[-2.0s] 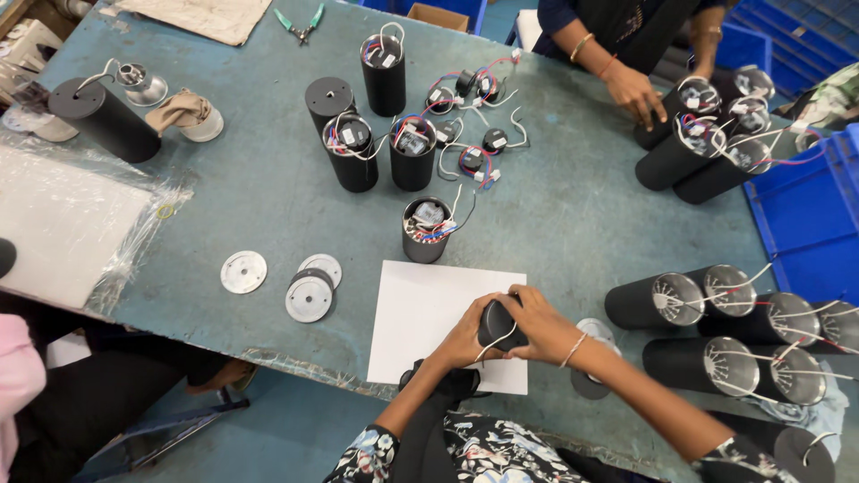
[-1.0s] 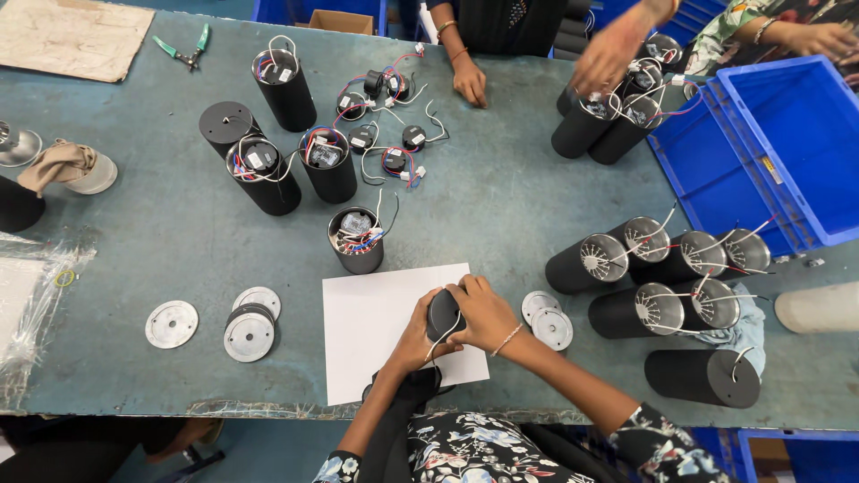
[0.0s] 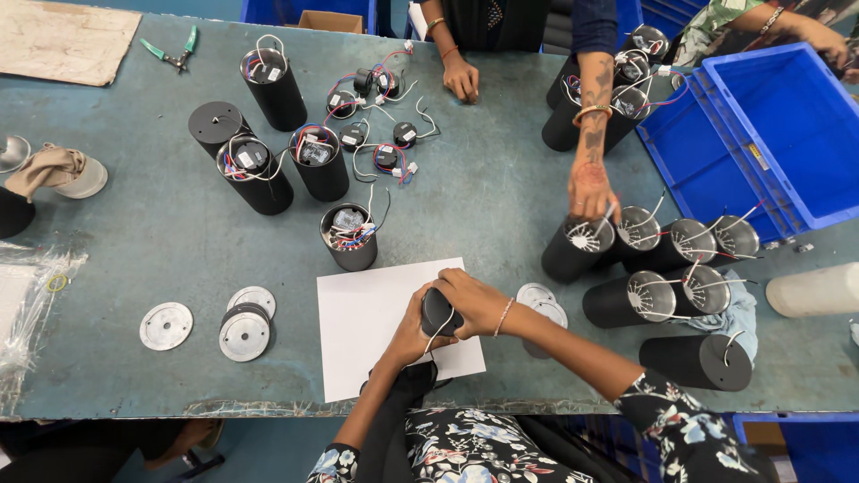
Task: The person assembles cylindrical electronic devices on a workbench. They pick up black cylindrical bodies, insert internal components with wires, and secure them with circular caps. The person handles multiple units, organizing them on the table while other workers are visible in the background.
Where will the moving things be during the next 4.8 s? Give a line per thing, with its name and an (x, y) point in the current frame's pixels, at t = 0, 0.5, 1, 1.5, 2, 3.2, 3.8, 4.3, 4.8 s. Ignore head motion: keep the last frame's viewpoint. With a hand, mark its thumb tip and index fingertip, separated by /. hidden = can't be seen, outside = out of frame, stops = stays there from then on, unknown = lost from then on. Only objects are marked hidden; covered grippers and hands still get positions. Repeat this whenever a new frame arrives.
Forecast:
right hand: (457, 336)/(433, 285) (448, 337)/(441, 283) (458, 337)/(427, 289) (448, 336)/(440, 280) (439, 332)/(447, 277) (463, 334)/(429, 289) (456, 334)/(441, 283) (440, 328)/(463, 288) (459, 333)/(439, 282)

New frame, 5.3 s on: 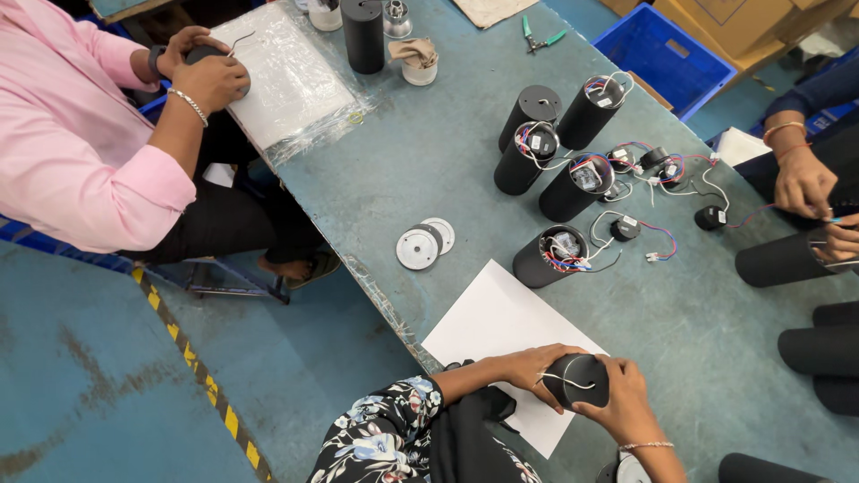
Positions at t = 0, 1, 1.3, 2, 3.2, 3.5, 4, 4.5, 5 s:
black cylindrical device with round cap and white wire: (577, 381) (577, 365) stops
left hand: (556, 414)/(585, 354) (570, 403)/(589, 347) (570, 400)/(586, 362) (571, 397)/(589, 348) (559, 400)/(581, 342) (560, 401)/(583, 344) (558, 392)/(577, 337) (560, 394)/(581, 341) (559, 395)/(583, 342)
right hand: (578, 407)/(599, 353) (578, 398)/(597, 347) (565, 391)/(581, 339) (637, 415)/(668, 362) (573, 396)/(592, 344) (571, 392)/(595, 341) (569, 389)/(591, 346) (570, 391)/(588, 341) (561, 375)/(608, 354)

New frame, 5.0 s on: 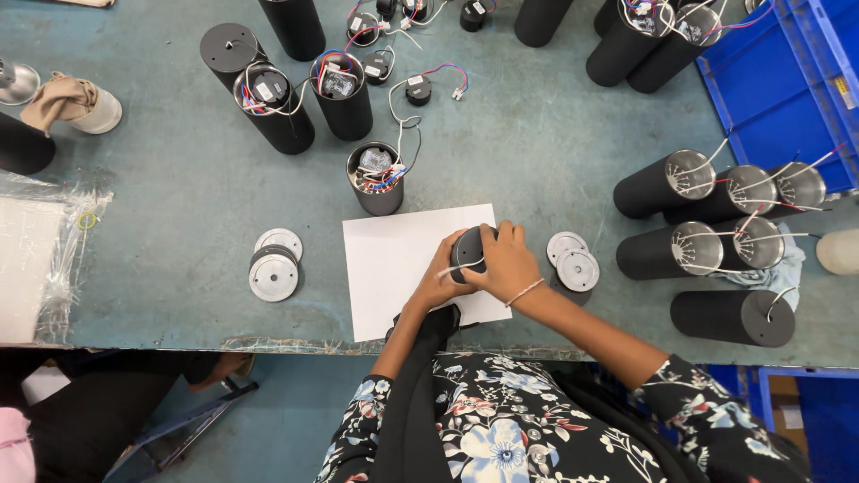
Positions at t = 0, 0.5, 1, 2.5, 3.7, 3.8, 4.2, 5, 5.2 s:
right hand: (466, 277)/(485, 227) (486, 282)/(465, 233) (475, 286)/(477, 231) (485, 283)/(465, 231) (479, 280)/(473, 225) (482, 279)/(470, 225) (458, 271)/(495, 231) (474, 283)/(480, 233) (459, 272)/(491, 231)

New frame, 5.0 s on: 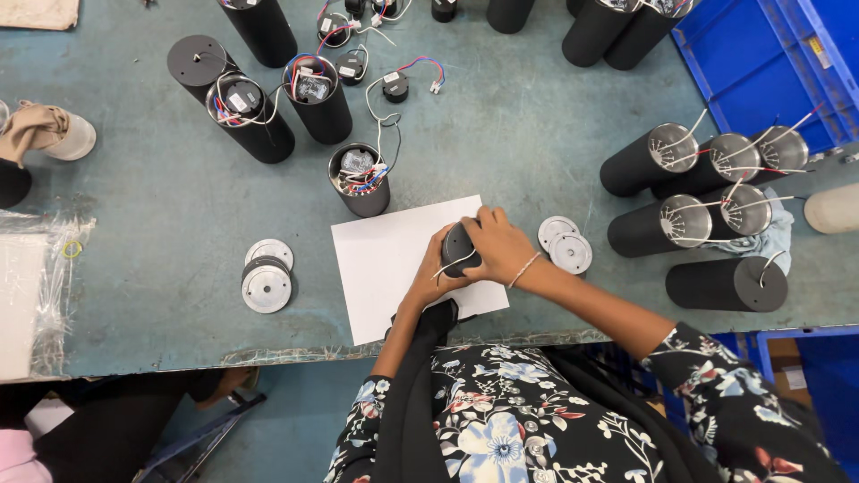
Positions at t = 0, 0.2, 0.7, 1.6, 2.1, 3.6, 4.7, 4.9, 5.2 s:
left hand: (474, 279)/(454, 225) (472, 280)/(453, 226) (476, 281)/(454, 225) (476, 282)/(454, 225) (478, 276)/(452, 223) (437, 239)/(446, 218) (481, 283)/(451, 225) stops
right hand: (466, 274)/(467, 223) (450, 264)/(479, 220) (481, 275)/(455, 231) (484, 274)/(454, 232) (456, 264)/(479, 215) (486, 242)/(491, 209) (483, 276)/(452, 227) stops

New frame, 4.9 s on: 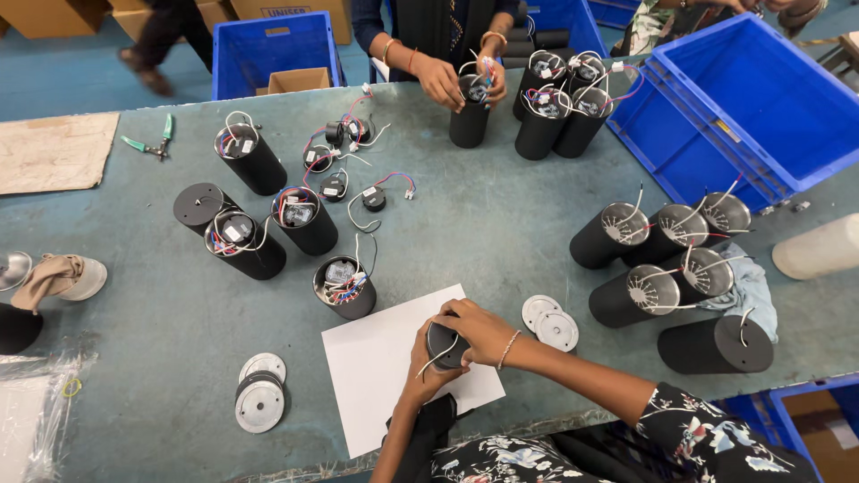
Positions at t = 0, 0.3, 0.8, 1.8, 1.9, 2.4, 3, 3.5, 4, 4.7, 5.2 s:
left hand: (468, 371)/(436, 318) (468, 370)/(435, 317) (469, 372)/(436, 319) (469, 366)/(428, 318) (467, 365)/(429, 317) (456, 364)/(426, 319) (464, 366)/(422, 320) (462, 367)/(421, 319) (446, 361)/(415, 320) (423, 326)/(428, 320) (416, 328)/(425, 312)
right hand: (468, 365)/(435, 322) (464, 364)/(437, 317) (460, 369)/(442, 318) (461, 366)/(433, 316) (456, 365)/(437, 311) (430, 359)/(438, 311) (469, 356)/(423, 324) (465, 358)/(421, 324) (446, 326)/(434, 302) (459, 354)/(451, 316) (455, 351)/(451, 312)

